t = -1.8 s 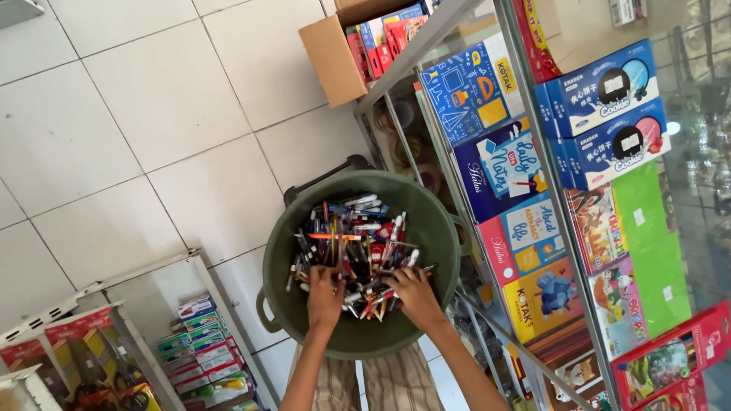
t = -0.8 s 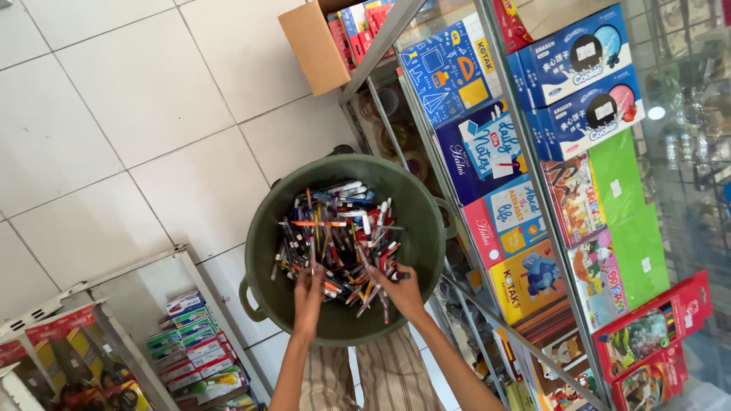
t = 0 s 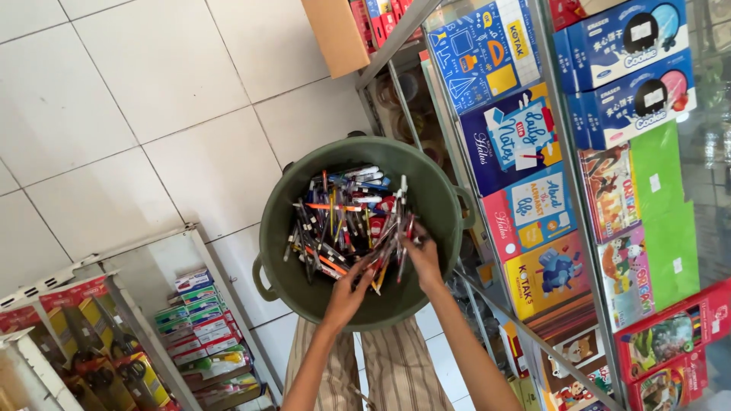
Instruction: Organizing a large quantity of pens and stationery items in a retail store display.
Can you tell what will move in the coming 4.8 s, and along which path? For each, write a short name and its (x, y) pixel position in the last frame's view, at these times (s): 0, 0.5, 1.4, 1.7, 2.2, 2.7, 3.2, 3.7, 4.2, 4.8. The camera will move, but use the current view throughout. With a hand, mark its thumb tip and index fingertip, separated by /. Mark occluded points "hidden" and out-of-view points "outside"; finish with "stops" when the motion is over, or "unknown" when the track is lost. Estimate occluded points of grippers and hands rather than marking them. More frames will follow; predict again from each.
pile of assorted pens: (348, 226) (352, 222) (341, 214) (341, 214) (346, 210) (342, 212) (342, 215) (342, 215) (342, 215) (347, 212)
bunch of black pens: hidden hidden hidden (323, 264) (279, 273) (281, 274) (281, 275) (303, 265) (282, 276) (283, 274)
black pen: hidden hidden hidden hidden hidden hidden (366, 204) (321, 273) hidden hidden
left hand: (369, 271)/(368, 258) (334, 268)/(310, 246) (331, 257)/(314, 236) (325, 269)/(326, 265) (280, 280)/(286, 271) (280, 279)/(287, 269) (281, 273)/(287, 267) (301, 261)/(303, 253) (287, 267)/(292, 255) (285, 267)/(294, 257)
right hand: (401, 236)/(406, 227) (385, 215)/(429, 193) (361, 224)/(368, 220) (337, 265)/(331, 258) (332, 226)/(332, 222) (317, 223)/(324, 216) (370, 210)/(368, 205) (339, 284)/(341, 279) (353, 267)/(354, 259) (370, 213)/(374, 208)

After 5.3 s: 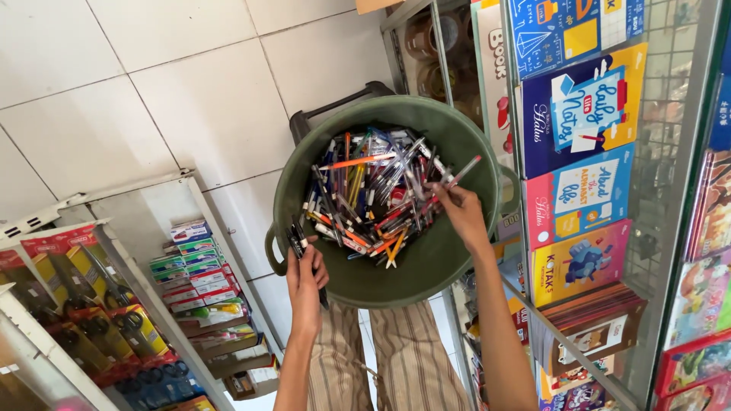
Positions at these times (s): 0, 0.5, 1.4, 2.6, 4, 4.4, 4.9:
pile of assorted pens: (375, 192) (373, 191) (377, 183) (369, 184) (375, 175) stops
bunch of black pens: (306, 256) (306, 257) (305, 259) (298, 262) (314, 276) (305, 274) (301, 273)
left hand: (308, 247)/(317, 238) (307, 247)/(316, 238) (307, 248)/(315, 239) (299, 250)/(309, 239) (303, 256)/(319, 256) (303, 248)/(313, 267) (307, 251)/(313, 245)
right hand: (437, 189)/(429, 186) (446, 188)/(439, 181) (341, 255)/(336, 203) (389, 205)/(399, 188) (337, 251)/(329, 243) (378, 236)/(350, 212) (406, 197)/(402, 187)

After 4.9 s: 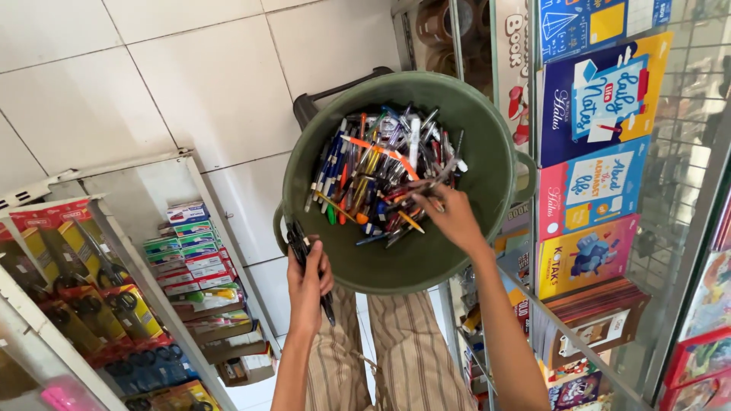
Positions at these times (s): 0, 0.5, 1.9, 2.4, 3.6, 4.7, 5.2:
pile of assorted pens: (386, 171) (385, 167) (385, 167) (385, 167) (387, 177) (383, 190) (384, 190)
clear pen with dark tip: (420, 185) (455, 163) (460, 192) (448, 210) hidden hidden hidden
left hand: (316, 244)/(322, 240) (320, 241)/(327, 233) (313, 239)/(316, 225) (314, 239)/(316, 224) (311, 241)/(314, 228) stops
right hand: (415, 197)/(411, 187) (443, 189)/(448, 169) (464, 184)/(461, 173) (449, 193)/(448, 184) (413, 227)/(395, 204) (400, 210)/(397, 184) (407, 245)/(394, 211)

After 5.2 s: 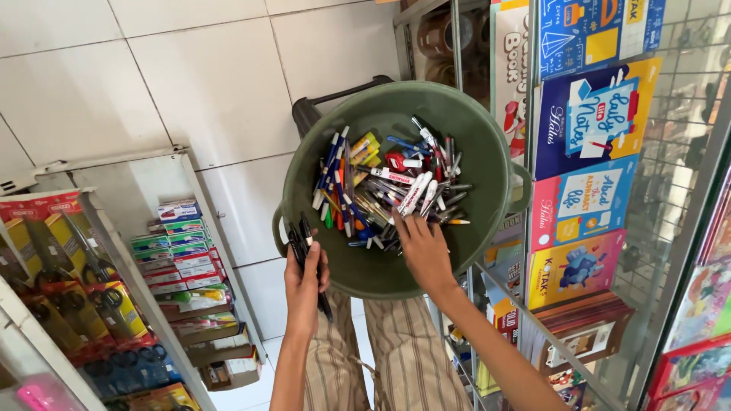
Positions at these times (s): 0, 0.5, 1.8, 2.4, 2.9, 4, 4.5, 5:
pile of assorted pens: (388, 186) (389, 185) (400, 175) (400, 175) (400, 175) (400, 175) (379, 177) (386, 178)
yellow pen: hidden hidden (443, 197) (442, 203) (455, 202) (400, 108) stops
orange pen: hidden hidden (425, 200) (423, 215) (423, 223) (425, 154) (425, 154) hidden
right hand: (410, 242)/(398, 208) (410, 244)/(424, 214) (433, 219)/(445, 211) (431, 197)/(432, 195) (443, 196)/(431, 190) (443, 174)/(454, 160) (352, 221)/(380, 205) (399, 191)/(397, 174)

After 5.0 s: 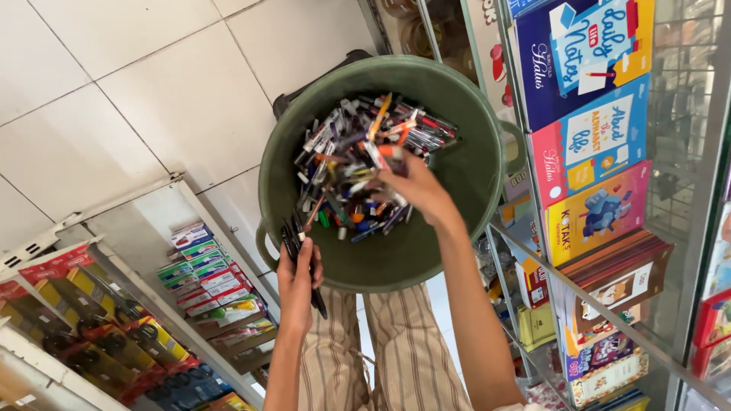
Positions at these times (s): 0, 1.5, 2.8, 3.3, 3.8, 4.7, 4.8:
pile of assorted pens: (365, 163) (362, 164) (362, 160) (362, 160) (373, 151) stops
right hand: (382, 174)/(380, 155) (383, 228)/(386, 207) (452, 203)/(458, 184) (394, 184)/(389, 165) (331, 164)/(313, 154) (408, 196)/(382, 179) (409, 197)/(382, 179)

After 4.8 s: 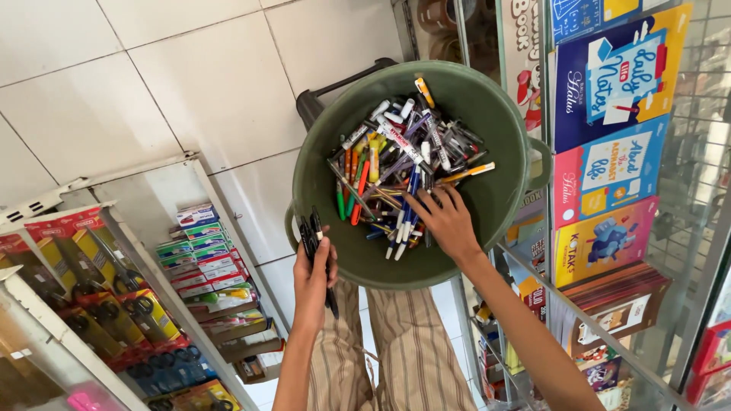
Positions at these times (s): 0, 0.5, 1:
right hand: (431, 213)/(409, 192) (452, 226)/(429, 201) (436, 234)/(425, 205)

